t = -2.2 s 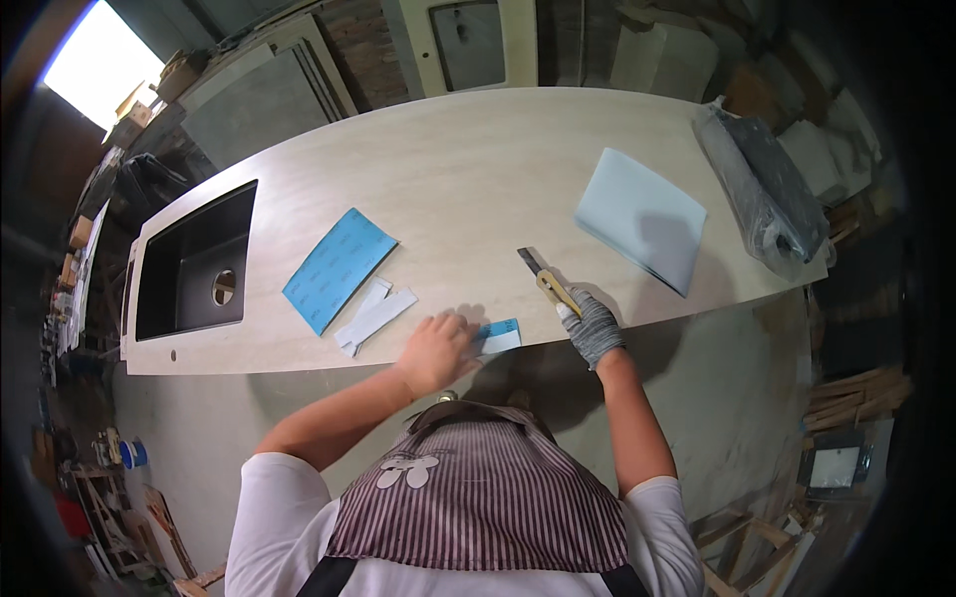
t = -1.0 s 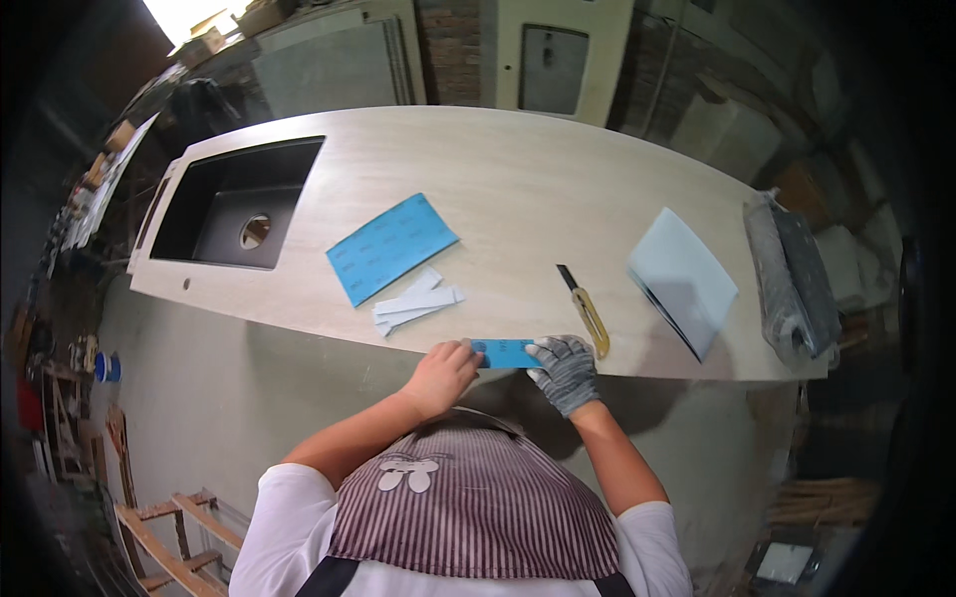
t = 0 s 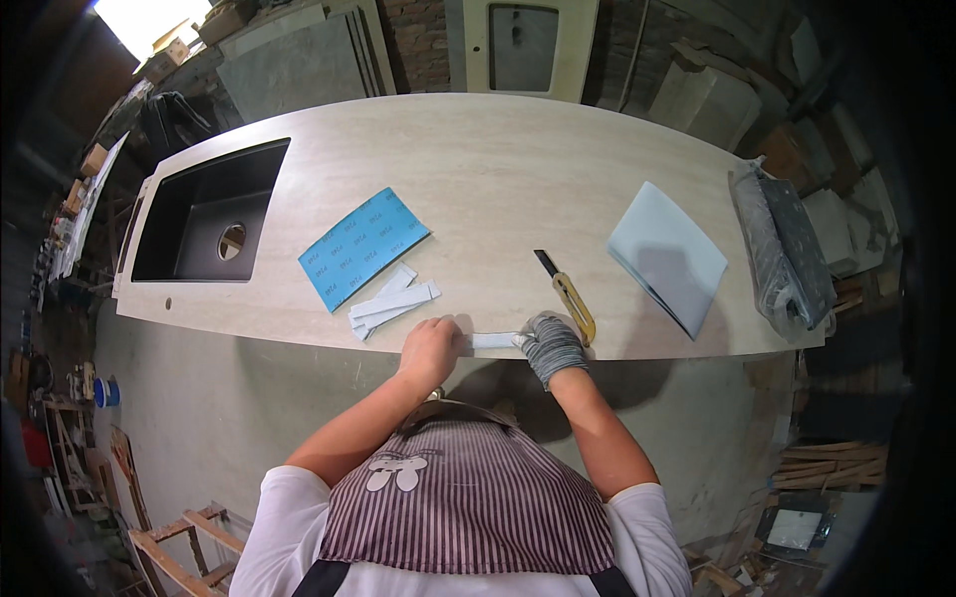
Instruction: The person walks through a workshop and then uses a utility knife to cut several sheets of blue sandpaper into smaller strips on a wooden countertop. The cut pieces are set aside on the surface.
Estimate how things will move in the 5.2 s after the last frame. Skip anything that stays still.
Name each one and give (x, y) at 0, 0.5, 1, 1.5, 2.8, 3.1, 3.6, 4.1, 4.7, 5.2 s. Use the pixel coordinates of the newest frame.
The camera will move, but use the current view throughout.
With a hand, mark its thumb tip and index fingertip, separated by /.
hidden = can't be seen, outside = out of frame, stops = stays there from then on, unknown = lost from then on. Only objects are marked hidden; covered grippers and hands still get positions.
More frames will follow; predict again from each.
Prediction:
yellow utility knife: (569, 297) (569, 297) (569, 307) (564, 364) (561, 374) (561, 375) (520, 382) (496, 378) (479, 407) (564, 286)
small blue sandpaper strip: (493, 342) (506, 343) (508, 338) (513, 336) (503, 350) (503, 353) (505, 355) (504, 353) (501, 352) (487, 332)
left hand: (458, 339)/(452, 337) (493, 388)/(503, 337) (494, 383)/(504, 338) (496, 347)/(531, 343) (494, 354)/(520, 347) (492, 358)/(519, 350) (494, 357)/(520, 351) (491, 355)/(520, 349) (492, 352)/(519, 340) (457, 351)/(478, 319)
right hand: (516, 337)/(527, 334) (520, 340)/(538, 328) (576, 330)/(587, 323) (576, 374)/(572, 382) (570, 385)/(570, 388) (568, 387)/(568, 390) (533, 390)/(529, 393) (504, 388)/(501, 388) (500, 414)/(502, 421) (572, 315)/(584, 297)

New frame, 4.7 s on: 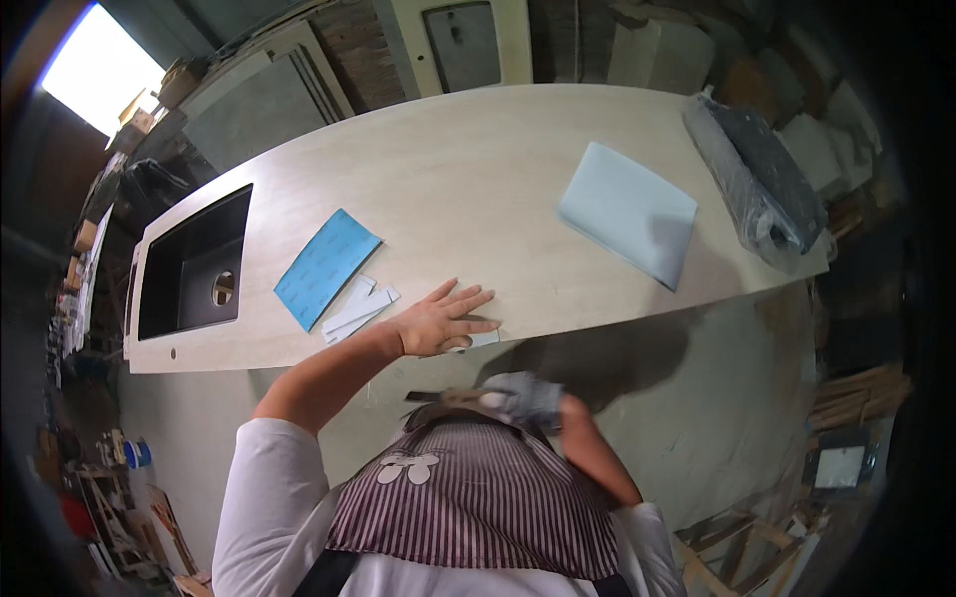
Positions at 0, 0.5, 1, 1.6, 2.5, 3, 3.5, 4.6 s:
yellow utility knife: (457, 397) (526, 263) stops
small blue sandpaper strip: (474, 340) (453, 323) (384, 293) hidden hidden hidden hidden hidden
blue sandpaper sheet: (327, 269) (327, 269) (327, 269) (327, 269) (322, 265) (375, 298) (349, 263) (380, 306)
bunch of narrow sandpaper strips: (358, 309) (358, 309) (381, 300) (434, 257) (456, 220) stops
left hand: (465, 342)/(489, 326) (429, 347)/(443, 312) (377, 323)/(364, 283) (431, 282)/(421, 247) (342, 296)/(336, 295) (420, 367)/(406, 331) (332, 334)/(334, 333) (368, 372)/(367, 344)
right hand: (483, 401)/(489, 408) (540, 290)/(549, 270) (543, 291)/(545, 276) (543, 291)/(544, 279) (545, 290)/(545, 280) (547, 290)/(548, 274) (480, 327)/(481, 306) (437, 366)/(410, 332)

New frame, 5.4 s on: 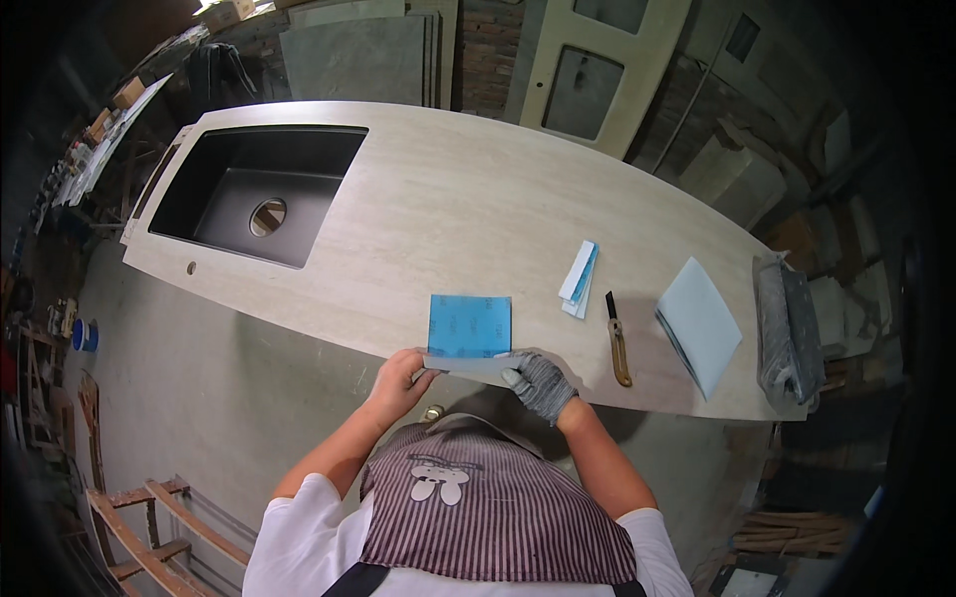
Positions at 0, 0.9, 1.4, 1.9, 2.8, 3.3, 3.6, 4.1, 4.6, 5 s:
blue sandpaper sheet: (469, 333) (475, 333) (474, 331) (474, 328) (475, 327) (477, 345) (474, 344) (479, 353) stops
left hand: (436, 373)/(431, 359) (441, 350)/(428, 334) (484, 404)/(495, 362) (484, 404)/(494, 359) (472, 394)/(474, 342) (451, 403)/(460, 357) (449, 396)/(460, 356) (442, 389)/(452, 374) (444, 366)/(439, 362) (443, 363)/(441, 347)
right hand: (503, 375)/(500, 362) (507, 347)/(520, 336) (505, 345)/(521, 329) (506, 345)/(522, 330) (496, 399)/(499, 369) (502, 404)/(504, 372) (488, 370)/(497, 336) (501, 392)/(498, 380) (504, 368)/(504, 360) (508, 370)/(518, 359)

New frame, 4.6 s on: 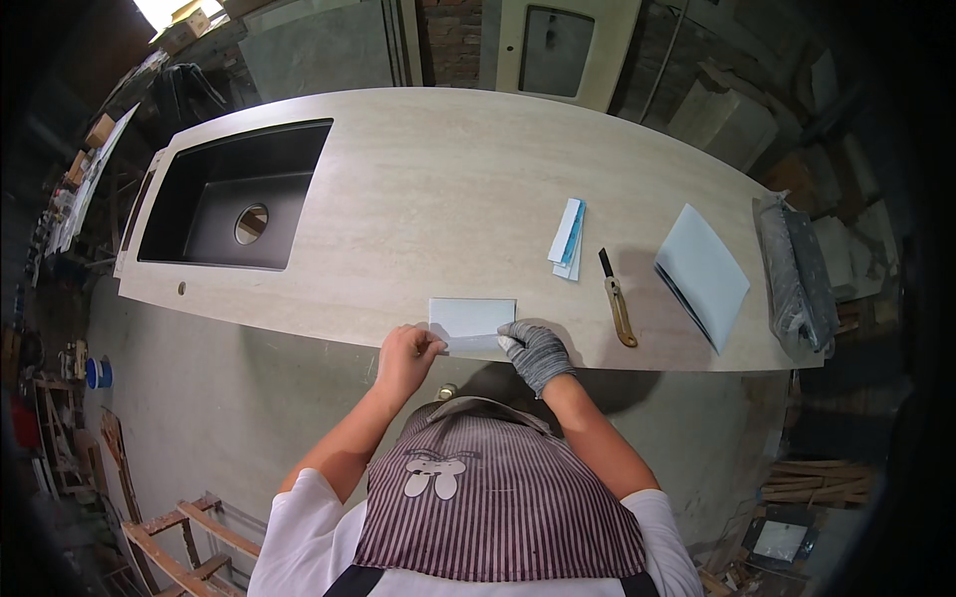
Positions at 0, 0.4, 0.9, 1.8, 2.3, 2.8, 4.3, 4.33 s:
yellow utility knife: (617, 300) (617, 300) (617, 300) (617, 300) (606, 303) (555, 380) (521, 385) (517, 386)
blue sandpaper sheet: (472, 327) (472, 327) (472, 325) (473, 321) (479, 320) (509, 332) stops
left hand: (439, 347)/(433, 344) (438, 344)/(433, 328) (478, 393)/(483, 348) (466, 382)/(480, 348) (471, 349)/(473, 335) (482, 360)/(511, 348) (478, 361)/(516, 358) (478, 361)/(516, 358)
right hand: (501, 341)/(501, 332) (506, 343)/(515, 330) (505, 345)/(522, 328) (551, 329)/(573, 314) (607, 318)/(611, 314) (546, 393)/(548, 396) (515, 401)/(512, 394) (511, 401)/(509, 395)

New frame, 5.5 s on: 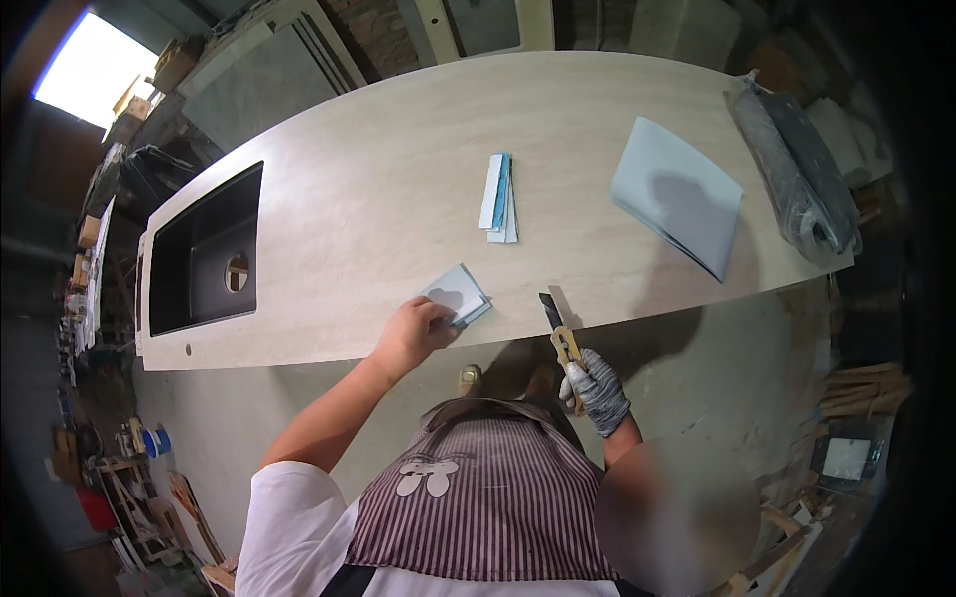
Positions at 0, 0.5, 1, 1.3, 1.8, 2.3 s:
yellow utility knife: (565, 343) (565, 354) (605, 359) (607, 358) (605, 348) (602, 336)
folded blue sandpaper strip: (468, 316) (461, 320) (520, 345) (524, 343) (537, 330) (549, 314)
left hand: (452, 334)/(449, 317) (457, 323)/(456, 312) (527, 347)/(528, 339) (533, 338)/(532, 333) (546, 329)/(543, 320) (546, 319)/(547, 302)
right hand: (569, 363)/(565, 368) (574, 373)/(571, 381) (619, 370)/(621, 363) (622, 368)/(626, 362) (615, 353)/(616, 361) (610, 341)/(609, 346)

